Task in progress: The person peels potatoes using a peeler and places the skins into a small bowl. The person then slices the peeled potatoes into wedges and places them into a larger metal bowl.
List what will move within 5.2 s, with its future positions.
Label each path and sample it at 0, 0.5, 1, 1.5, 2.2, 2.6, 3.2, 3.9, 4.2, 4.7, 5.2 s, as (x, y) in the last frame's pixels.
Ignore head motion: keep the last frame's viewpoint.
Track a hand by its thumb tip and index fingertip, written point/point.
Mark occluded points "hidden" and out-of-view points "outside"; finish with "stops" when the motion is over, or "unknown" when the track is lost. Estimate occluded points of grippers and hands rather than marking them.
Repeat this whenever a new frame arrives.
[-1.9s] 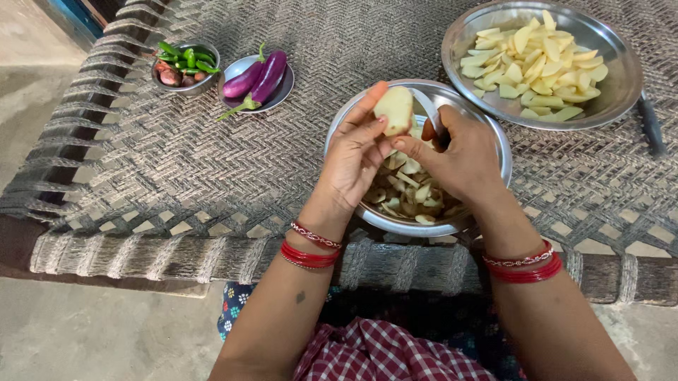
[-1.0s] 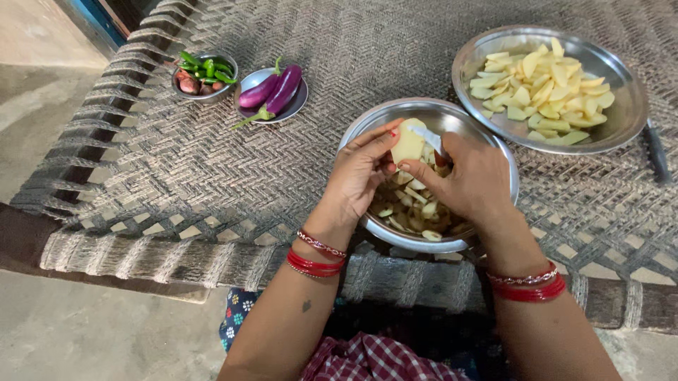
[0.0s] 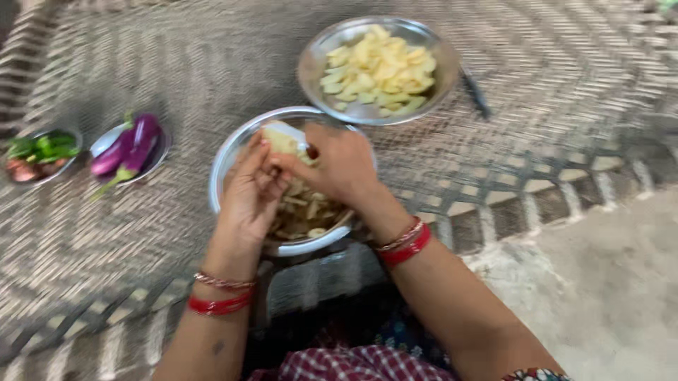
peeled potato: (282, 142) (295, 132) (248, 121) (224, 130) (231, 133) (234, 133) (236, 134) (284, 157) (292, 161) (294, 158) (293, 155)
black-handled knife: (304, 145) (323, 133) (281, 168) (291, 173) (305, 171) (310, 171) (312, 170) (315, 151) (313, 144) (314, 155) (311, 169)
left hand: (263, 143)/(266, 129) (281, 131)/(287, 129) (231, 125)/(238, 117) (207, 136)/(207, 116) (215, 140)/(213, 121) (216, 141)/(215, 120) (218, 141)/(217, 119) (271, 152)/(276, 131) (272, 154)/(284, 135) (276, 159)/(284, 136) (277, 159)/(285, 136)
right hand: (278, 162)/(312, 148) (298, 152)/(327, 130) (288, 175)/(306, 158) (294, 179)/(302, 164) (306, 176)/(308, 166) (306, 178)/(314, 166) (315, 176)/(311, 164) (303, 163)/(317, 156) (291, 191)/(327, 160) (290, 191)/(330, 171) (289, 189)/(324, 175)

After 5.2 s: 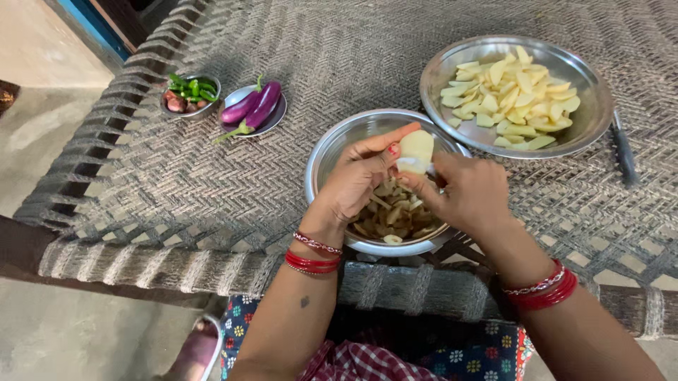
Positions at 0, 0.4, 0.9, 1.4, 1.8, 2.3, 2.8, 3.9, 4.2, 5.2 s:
peeled potato: (415, 150) (397, 143) (369, 125) (363, 122) (309, 113) (282, 118) (278, 119) (372, 116) (422, 142) (453, 114)
black-handled knife: (428, 169) (418, 175) (401, 182) (408, 182) (473, 172) (437, 243) hidden (467, 153) (459, 138) (495, 131)
small steel bowl of peels: (388, 184) (388, 184) (388, 184) (388, 184) (388, 184) (405, 186) (358, 109) (356, 50) stops
large steel bowl of potato wedges: (516, 96) (516, 96) (516, 96) (516, 96) (516, 96) (516, 96) (516, 96) (489, 168) (451, 189) (451, 189)
left hand: (399, 150)/(413, 129) (378, 138)/(392, 120) (352, 127)/(360, 109) (345, 122)/(352, 106) (290, 121)/(291, 104) (267, 129)/(261, 112) (262, 132)/(255, 113) (363, 124)/(361, 101) (411, 156)/(404, 116) (320, 177)/(299, 154)
right hand: (401, 182)/(438, 179) (399, 184)/(421, 175) (401, 190)/(404, 169) (405, 190)/(417, 175) (445, 180)/(461, 168) (430, 272)/(419, 234) (373, 165)/(379, 153) (436, 172)/(434, 173) (426, 150)/(420, 141) (462, 104)/(467, 106)

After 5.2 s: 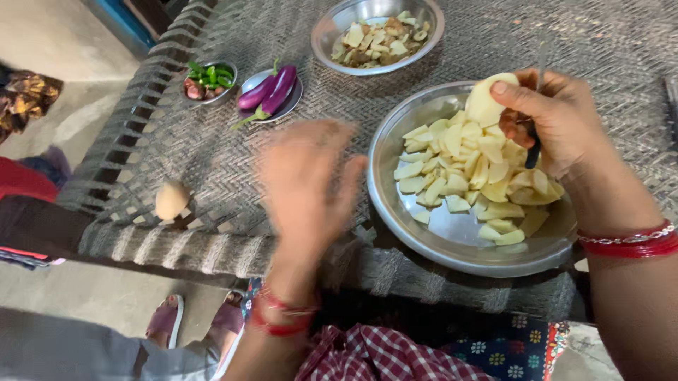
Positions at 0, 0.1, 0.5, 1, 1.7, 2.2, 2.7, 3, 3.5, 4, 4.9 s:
peeled potato: (488, 98) (489, 98) (480, 100) (487, 100) (499, 90) (496, 93) (477, 107) (462, 120) (436, 121) (445, 119) (385, 101)
black-handled knife: (536, 116) (535, 118) (526, 119) (532, 119) (543, 114) (539, 118) (529, 127) (509, 144) (492, 104) (485, 121) (447, 44)
unpeeled brown potato: (172, 199) (172, 199) (172, 199) (172, 199) (320, 185) (284, 170) (272, 176) (265, 180) stops
left hand: (343, 167)/(323, 144) (217, 151)/(174, 133) (237, 194)/(214, 177) (342, 186)/(338, 148) (335, 190)/(309, 166) (303, 184)/(274, 148) (325, 160)/(302, 118) (449, 125)/(449, 97) (433, 134)/(423, 80) (448, 136)/(442, 105) (397, 109)/(383, 94)
right hand: (499, 87)/(504, 90) (499, 86)/(505, 89) (488, 91)/(494, 96) (494, 86)/(498, 92) (508, 78)/(513, 84) (507, 82)/(507, 87) (491, 97)/(489, 101) (472, 113)/(463, 110) (478, 109)/(470, 111) (438, 136)/(478, 138) (425, 52)/(463, 63)

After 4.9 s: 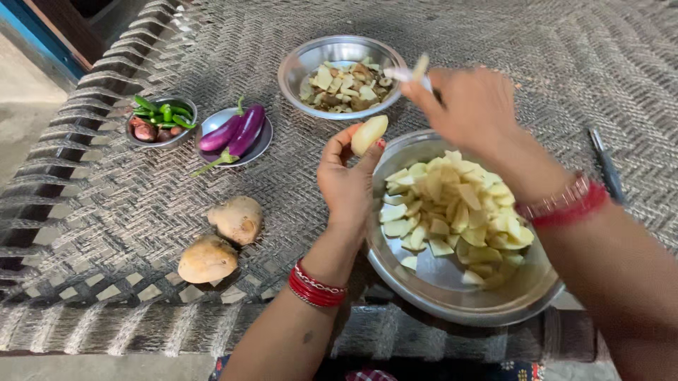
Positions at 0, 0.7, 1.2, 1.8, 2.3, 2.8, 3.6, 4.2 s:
peeled potato: (369, 134) (382, 139) (436, 167) (443, 171) stops
black-handled knife: (426, 85) (420, 48) (471, 172) (461, 185) (464, 172) (462, 168) (465, 172) (462, 190)
left hand: (381, 143)/(367, 128) (386, 148)/(373, 123) (426, 170)/(437, 151) (431, 170)/(448, 157) (429, 171)/(445, 157) (429, 173)/(443, 158) (424, 173)/(439, 156) (428, 176)/(438, 154)
right hand: (407, 91)/(438, 103) (406, 55)/(417, 75) (436, 190)/(454, 179) (436, 193)/(471, 197) (435, 194)/(469, 194) (430, 202)/(468, 188) (432, 190)/(466, 188) (435, 184)/(446, 195)

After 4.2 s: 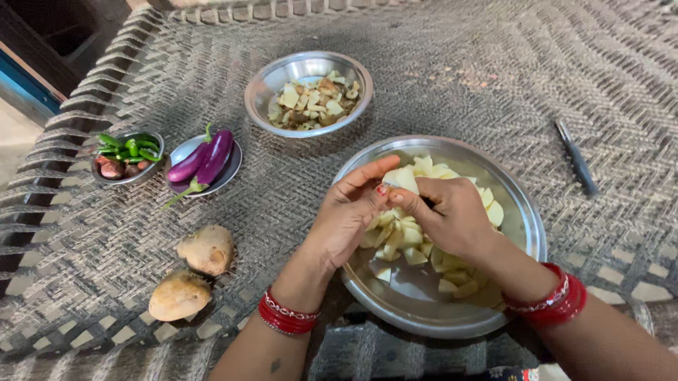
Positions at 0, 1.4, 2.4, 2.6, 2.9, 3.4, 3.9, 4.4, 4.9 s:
peeled potato: (399, 181) (404, 187) (378, 177) (362, 164) (385, 177) (402, 178) (400, 176) (399, 179) (404, 176)
black-handled knife: (422, 198) (407, 175) (421, 198) (438, 201) (432, 191) (421, 172) (413, 188) (416, 178) (417, 191)
left hand: (386, 187)/(395, 164) (384, 192)/(398, 174) (366, 174)/(375, 158) (348, 163)/(353, 160) (371, 178)/(377, 162) (388, 188)/(398, 165) stops
right hand: (393, 195)/(408, 204) (392, 201)/(400, 193) (433, 169)/(425, 216) (447, 155)/(430, 213) (424, 173)/(417, 193) (391, 195)/(417, 191) (391, 192)/(417, 205) (387, 194)/(420, 197) (394, 192)/(414, 202)

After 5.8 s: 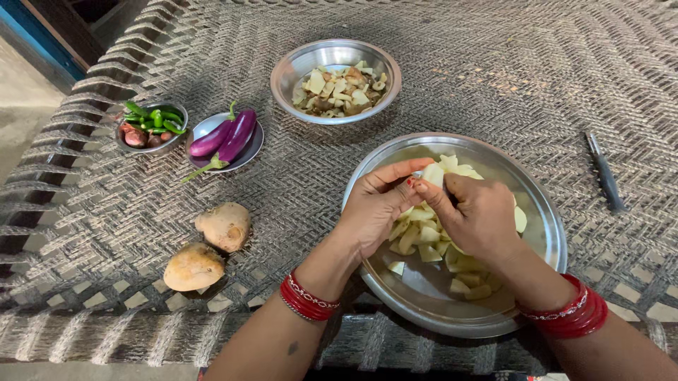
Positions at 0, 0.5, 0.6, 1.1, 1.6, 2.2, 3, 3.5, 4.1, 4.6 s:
black-handled knife: (443, 189) (450, 180) (449, 181) (446, 188) (437, 191) (483, 173) hidden hidden (565, 149) (553, 169)
unpeeled brown potato: (224, 226) (224, 226) (224, 226) (224, 226) (224, 226) (224, 226) (224, 226) (236, 222) (246, 177) (288, 143)
left hand: (414, 181)/(426, 164) (415, 183)/(424, 166) (412, 182)/(421, 167) (411, 181)/(421, 173) (399, 168)/(413, 160) (399, 170)/(409, 163) (398, 199)/(403, 177) (266, 251)/(222, 186) (205, 155)/(271, 153) (256, 125)/(294, 123)
right hand: (419, 188)/(448, 206) (415, 191)/(451, 192) (415, 191)/(452, 195) (417, 192)/(449, 202) (421, 197)/(448, 193) (484, 180)/(478, 167) unknown

